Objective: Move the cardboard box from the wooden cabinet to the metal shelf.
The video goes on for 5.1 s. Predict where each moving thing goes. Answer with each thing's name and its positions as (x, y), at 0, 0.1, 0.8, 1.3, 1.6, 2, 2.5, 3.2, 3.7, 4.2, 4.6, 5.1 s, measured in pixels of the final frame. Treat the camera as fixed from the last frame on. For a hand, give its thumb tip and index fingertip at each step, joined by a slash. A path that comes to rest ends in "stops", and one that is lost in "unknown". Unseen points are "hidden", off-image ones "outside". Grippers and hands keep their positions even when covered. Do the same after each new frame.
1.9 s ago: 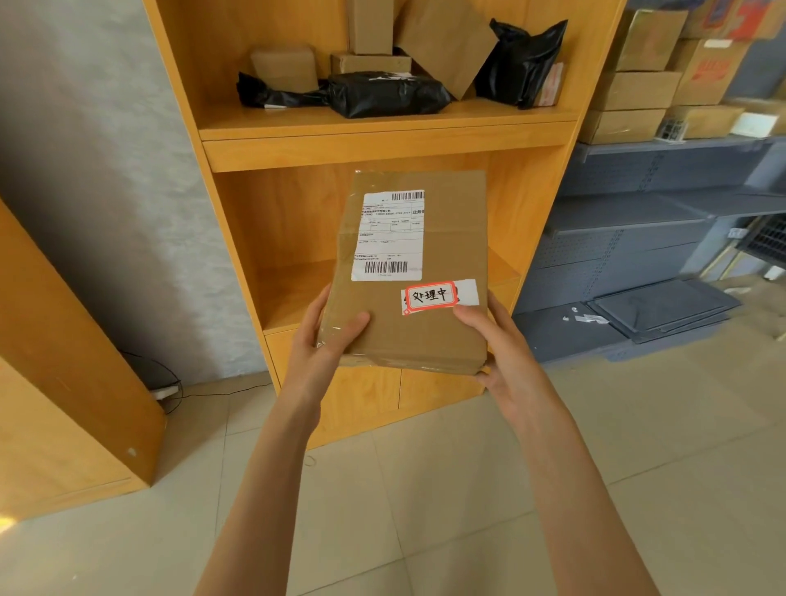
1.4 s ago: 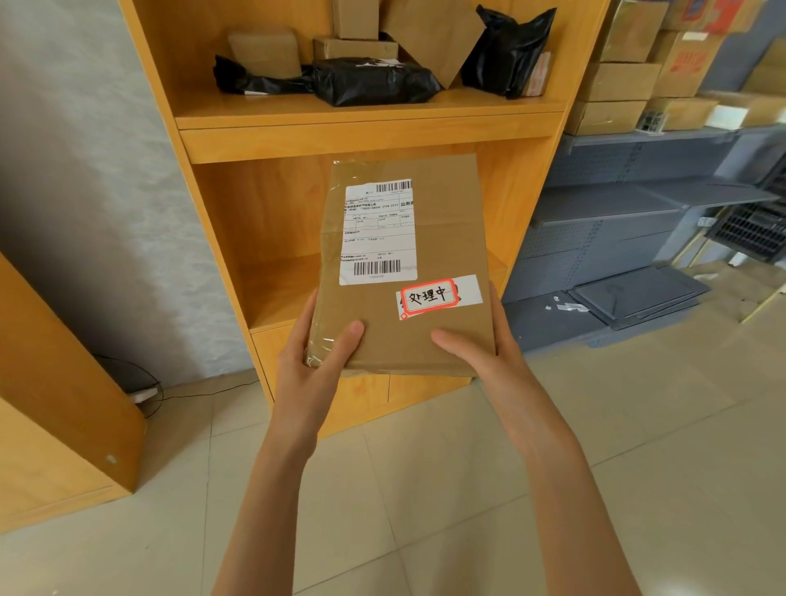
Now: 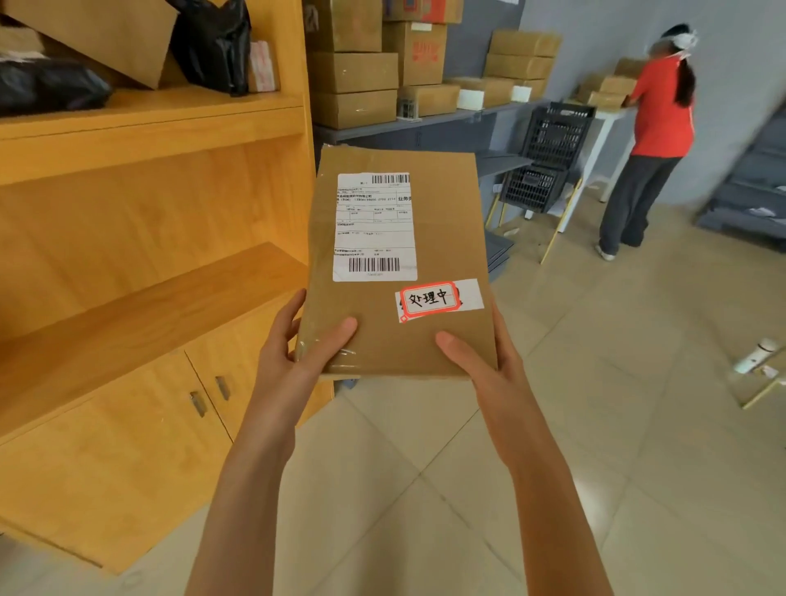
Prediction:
cardboard box with red-bordered sticker: (398, 261) (420, 257) (500, 180) (533, 157) (545, 131) (539, 115) (529, 89) (500, 70) (477, 75) (467, 80) (470, 78) (466, 69)
left hand: (362, 317)/(312, 275) (384, 304)/(342, 264) (487, 173)/(456, 165) (529, 144)/(504, 139) (554, 120)/(529, 115) (559, 106)/(530, 100) (542, 81)/(519, 77) (529, 62)/(511, 58) (510, 58)/(496, 59) (498, 54)/(488, 58) (504, 50)/(484, 50) (529, 76)/(522, 69)
right hand: (437, 336)/(467, 281) (462, 323)/(491, 273) (534, 194)/(548, 178) (562, 162)/(572, 153) (580, 135)/(586, 128) (575, 118)/(577, 113) (557, 89)/(558, 86) (537, 63)/(542, 62) (516, 58)/(520, 59) (506, 55)/(502, 57) (511, 51)/(503, 58) (540, 79)/(538, 71)

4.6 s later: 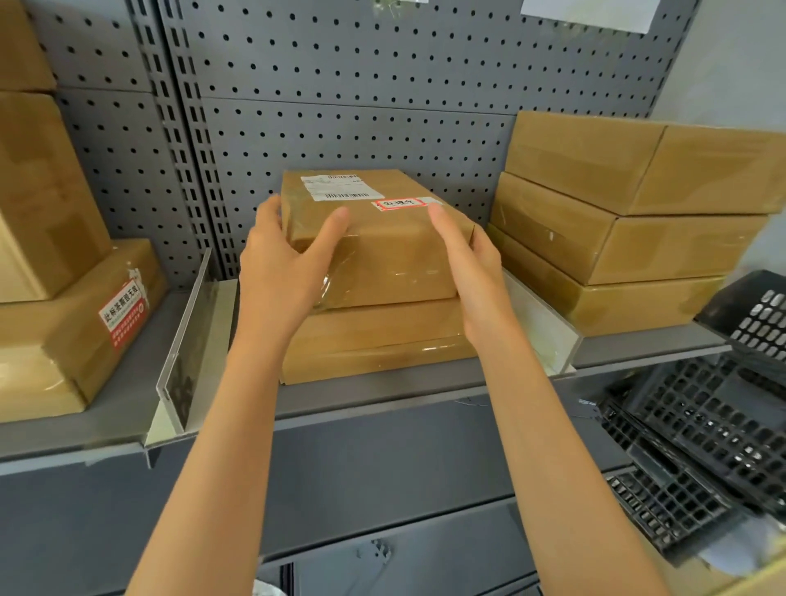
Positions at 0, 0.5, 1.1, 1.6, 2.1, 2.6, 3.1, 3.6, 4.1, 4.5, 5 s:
cardboard box with red-bordered sticker: (372, 240) (361, 217) (361, 217) (361, 217) (361, 217) hidden hidden hidden hidden hidden hidden
left hand: (347, 203)/(284, 187) (375, 390)/(331, 340) outside unknown
right hand: (425, 203)/(441, 210) (490, 403)/(523, 335) outside unknown

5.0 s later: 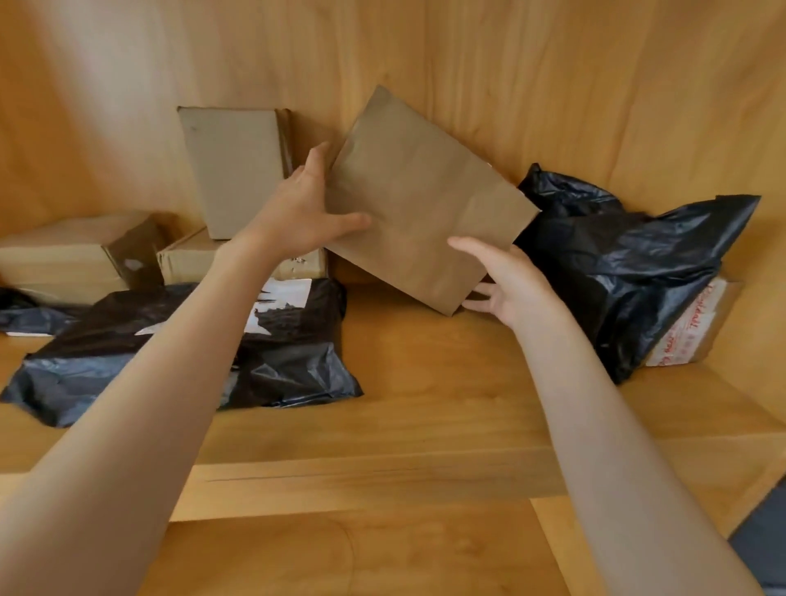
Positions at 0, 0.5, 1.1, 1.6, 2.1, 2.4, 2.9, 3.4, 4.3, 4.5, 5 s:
brown paper parcel with red seal: (424, 200) (421, 186) (551, 280) (541, 390) (510, 443) (509, 483) (639, 397) outside (516, 538) (512, 536) (585, 580)
left hand: (374, 217)/(328, 141) (361, 202)/(327, 140) (459, 345)/(354, 233) (433, 480)/(343, 361) (366, 580)/(300, 405) outside/(278, 410) (208, 403)/(208, 374) (433, 514)/(426, 529) outside/(313, 420) outside/(342, 445) outside/(396, 473)
right hand: (444, 239)/(478, 236) (453, 234)/(482, 217) (644, 374)/(699, 311) (665, 501)/(716, 388) outside/(721, 392) outside unknown

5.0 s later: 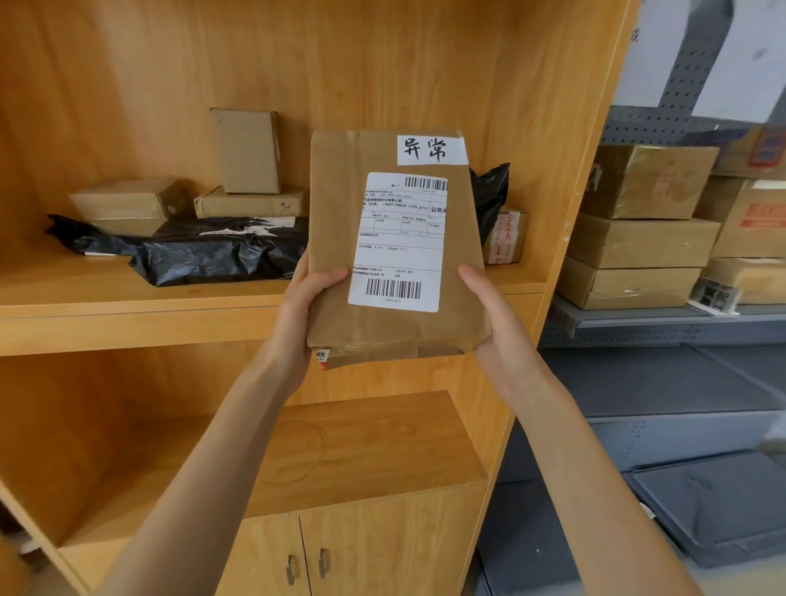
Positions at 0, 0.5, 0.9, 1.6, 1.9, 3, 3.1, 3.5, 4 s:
brown paper parcel with red seal: (395, 246) (497, 286) (718, 309) outside outside outside outside outside outside
left hand: (345, 273)/(347, 248) (442, 308)/(444, 277) (659, 319)/(623, 278) outside outside outside outside outside outside
right hand: (451, 269)/(440, 250) (566, 325)/(535, 306) outside/(764, 333) outside outside outside outside outside outside

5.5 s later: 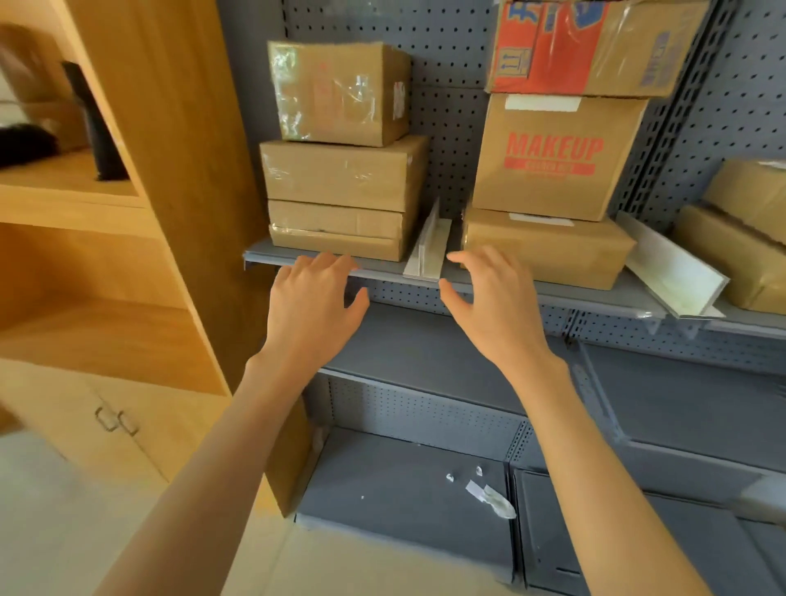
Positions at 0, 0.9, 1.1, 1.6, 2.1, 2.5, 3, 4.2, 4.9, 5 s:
black plastic-wrapped parcel with white labels: (25, 144) (25, 144) (25, 144) (25, 144) (25, 144) (25, 144) (21, 169) outside outside outside
left hand: (361, 287)/(351, 267) outside outside outside outside outside outside outside outside outside
right hand: (443, 279)/(451, 261) outside outside outside outside outside outside outside outside outside

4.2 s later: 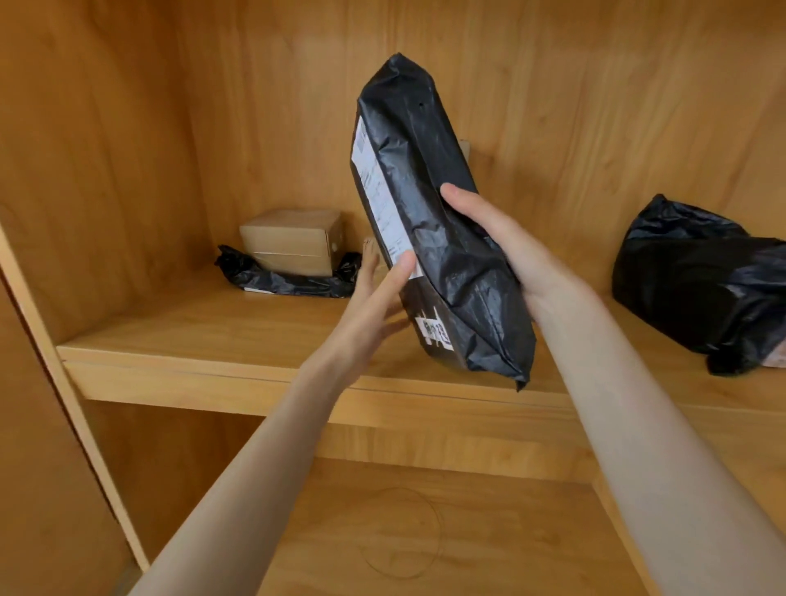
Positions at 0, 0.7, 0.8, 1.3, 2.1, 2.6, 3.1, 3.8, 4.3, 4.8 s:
black plastic-wrapped parcel with white labels: (436, 227) (404, 226) (391, 234) (413, 261) (600, 331) outside hidden hidden hidden hidden
left hand: (422, 249)/(391, 239) (412, 240)/(399, 241) (398, 236)/(385, 241) (422, 264)/(380, 254) (640, 339)/(565, 314) unknown
right hand: (434, 200)/(407, 227) (468, 200)/(457, 196) (465, 223)/(468, 203) (496, 279)/(517, 255) (745, 374)/(774, 357) unknown

